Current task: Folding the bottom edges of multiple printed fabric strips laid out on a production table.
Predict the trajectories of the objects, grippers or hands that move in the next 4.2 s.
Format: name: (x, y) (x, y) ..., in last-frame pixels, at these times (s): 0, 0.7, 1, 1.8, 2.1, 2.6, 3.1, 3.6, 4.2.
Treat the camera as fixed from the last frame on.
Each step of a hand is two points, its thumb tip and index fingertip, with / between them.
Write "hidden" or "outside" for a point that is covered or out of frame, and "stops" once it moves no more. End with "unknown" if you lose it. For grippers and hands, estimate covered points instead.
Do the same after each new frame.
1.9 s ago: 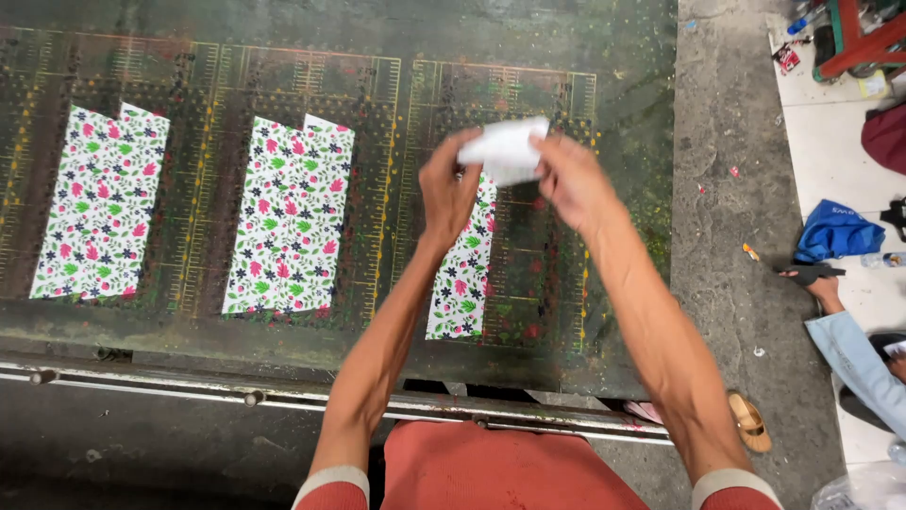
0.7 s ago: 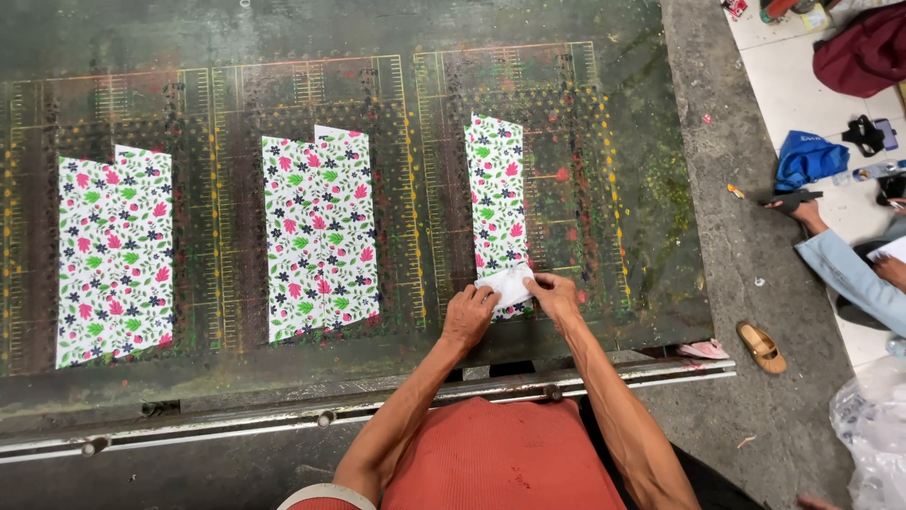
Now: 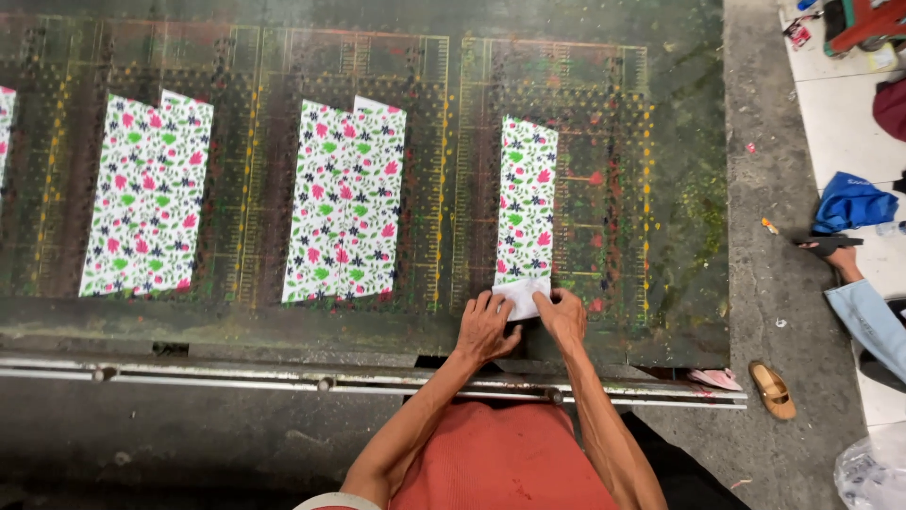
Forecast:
bunch of floral fabric strips: (527, 217) (405, 213) (230, 213) (182, 67) (310, 170) (315, 203) (300, 190) outside (242, 182)
left hand: (514, 325)/(511, 305) (386, 256)/(381, 244) (200, 185)/(176, 158) (174, 102)/(177, 85) (292, 253)/(295, 243) (291, 290)/(293, 289) (281, 282)/(279, 266) (37, 16)/outside (223, 275)/(217, 268)
right hand: (534, 295)/(546, 296) (428, 239)/(430, 245) (276, 174)/(282, 180) (222, 97)/(230, 112) (331, 245)/(343, 246) (331, 286)/(350, 286) (300, 258)/(329, 264) outside (260, 254)/(279, 254)

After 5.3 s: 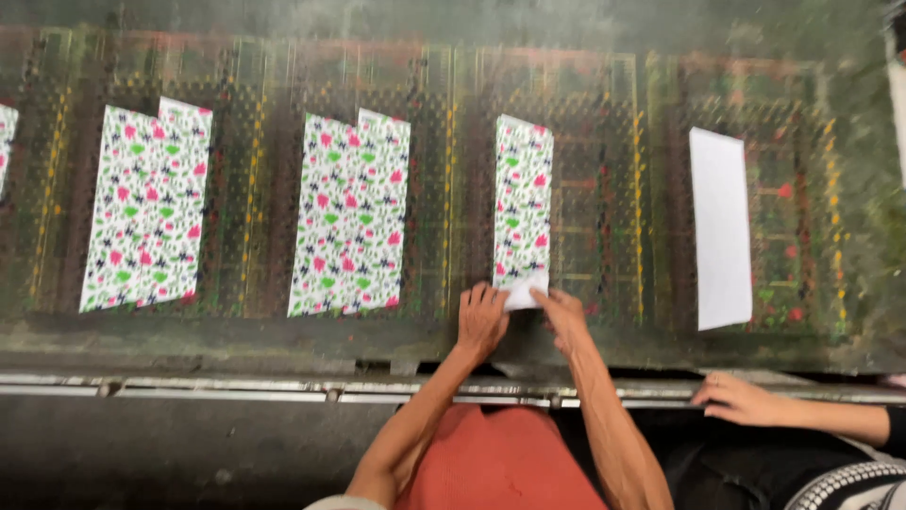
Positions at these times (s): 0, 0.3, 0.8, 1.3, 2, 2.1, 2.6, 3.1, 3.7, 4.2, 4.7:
bunch of floral fabric strips: (524, 213) (501, 203) (300, 208) (209, 67) (329, 201) (327, 207) (314, 213) (303, 179) (166, 114) (244, 210) (241, 211)
left hand: (504, 312)/(506, 295) (475, 266)/(478, 255) (273, 180)/(255, 150) (163, 48)/(151, 22) (307, 290)/(307, 291) (305, 297)/(305, 298) (288, 317)/(283, 304) (289, 253)/(286, 240) (190, 192)/(176, 171) (228, 299)/(230, 299) (239, 328)/(223, 301)
right hand: (532, 291)/(542, 293) (514, 252)/(515, 254) (360, 173)/(364, 178) (250, 62)/(265, 77) (354, 283)/(370, 283) (354, 288)/(371, 286) (334, 292)/(356, 292) (306, 229)/(322, 238) (191, 170)/(207, 190) (257, 298)/(283, 295) (249, 292)/(275, 291)

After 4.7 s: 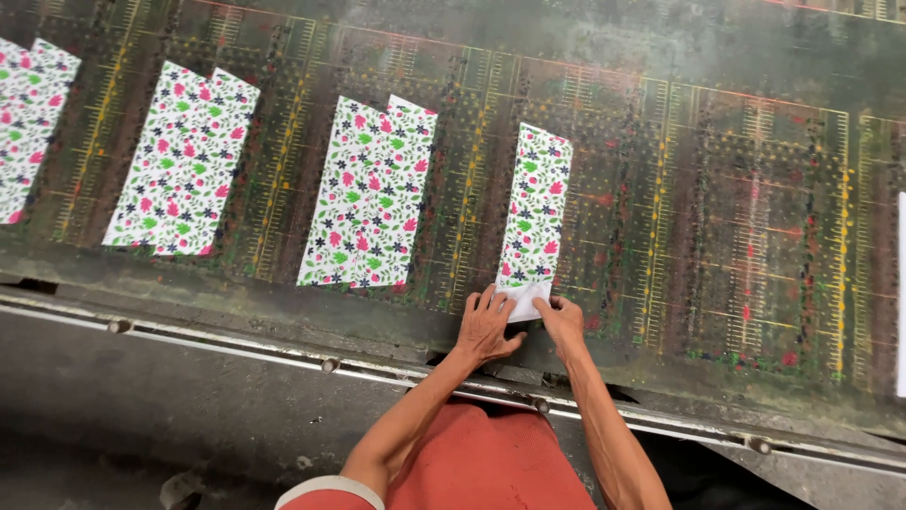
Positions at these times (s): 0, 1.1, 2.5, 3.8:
bunch of floral fabric strips: (535, 221) (279, 182) (352, 180) (281, 147)
left hand: (520, 333)/(512, 305) (271, 102)/(256, 68) (317, 267)/(322, 258) (252, 224)/(259, 217)
right hand: (532, 300)/(541, 301) (324, 109)/(329, 122) (350, 263)/(370, 266) (277, 219)/(298, 228)

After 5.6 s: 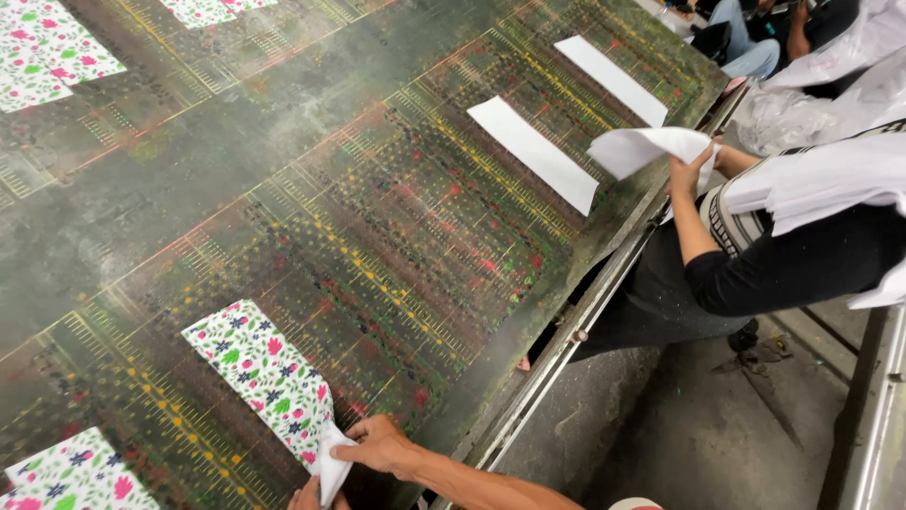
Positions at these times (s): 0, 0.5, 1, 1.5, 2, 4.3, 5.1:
bunch of floral fabric strips: (272, 390) outside outside outside outside outside outside
right hand: (331, 449)/(339, 448) outside outside outside outside outside outside

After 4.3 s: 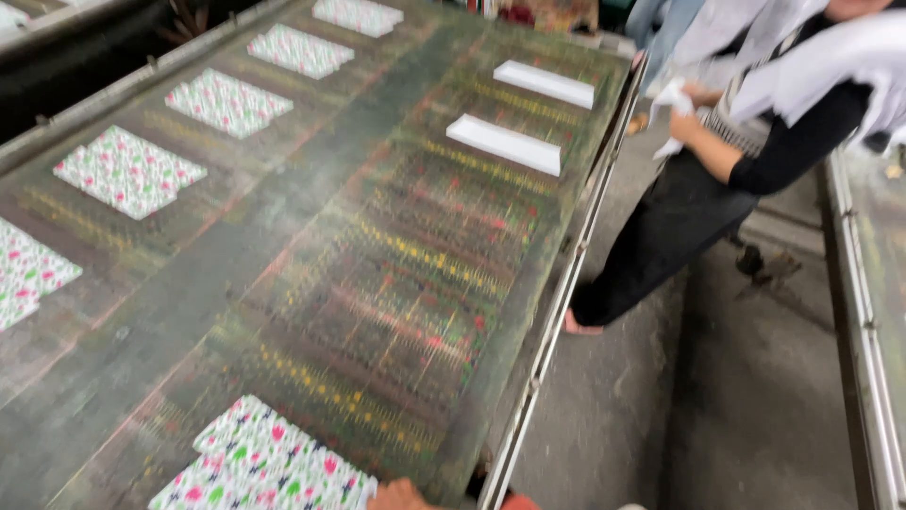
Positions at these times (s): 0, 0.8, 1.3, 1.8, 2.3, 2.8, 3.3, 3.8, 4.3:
bunch of floral fabric strips: (300, 456) (302, 455) (232, 501) outside outside outside outside outside outside
right hand: (383, 500)/(389, 492) (369, 493)/(393, 496) outside outside outside outside outside outside outside

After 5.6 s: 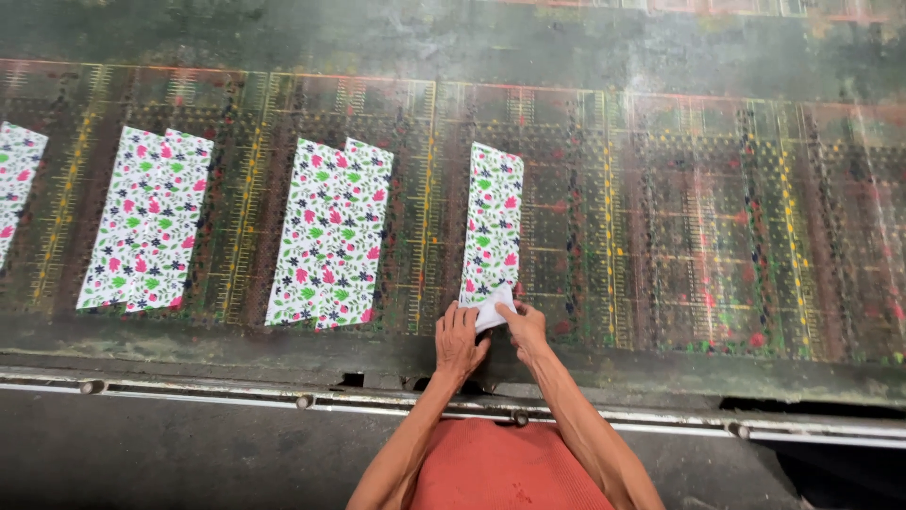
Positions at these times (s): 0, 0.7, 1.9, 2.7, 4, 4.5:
bunch of floral fabric strips: (493, 234) (308, 206) (301, 231) (254, 224) (306, 242) (230, 244)
left hand: (487, 337)/(476, 314) (264, 204)/(267, 184) (267, 310)/(271, 306) (174, 300)/(163, 295) outside (235, 333)/(244, 320)
right hand: (497, 306)/(509, 308) (356, 194)/(358, 204) (313, 306)/(327, 308) (303, 306)/(316, 309) (307, 307)/(332, 314) unknown

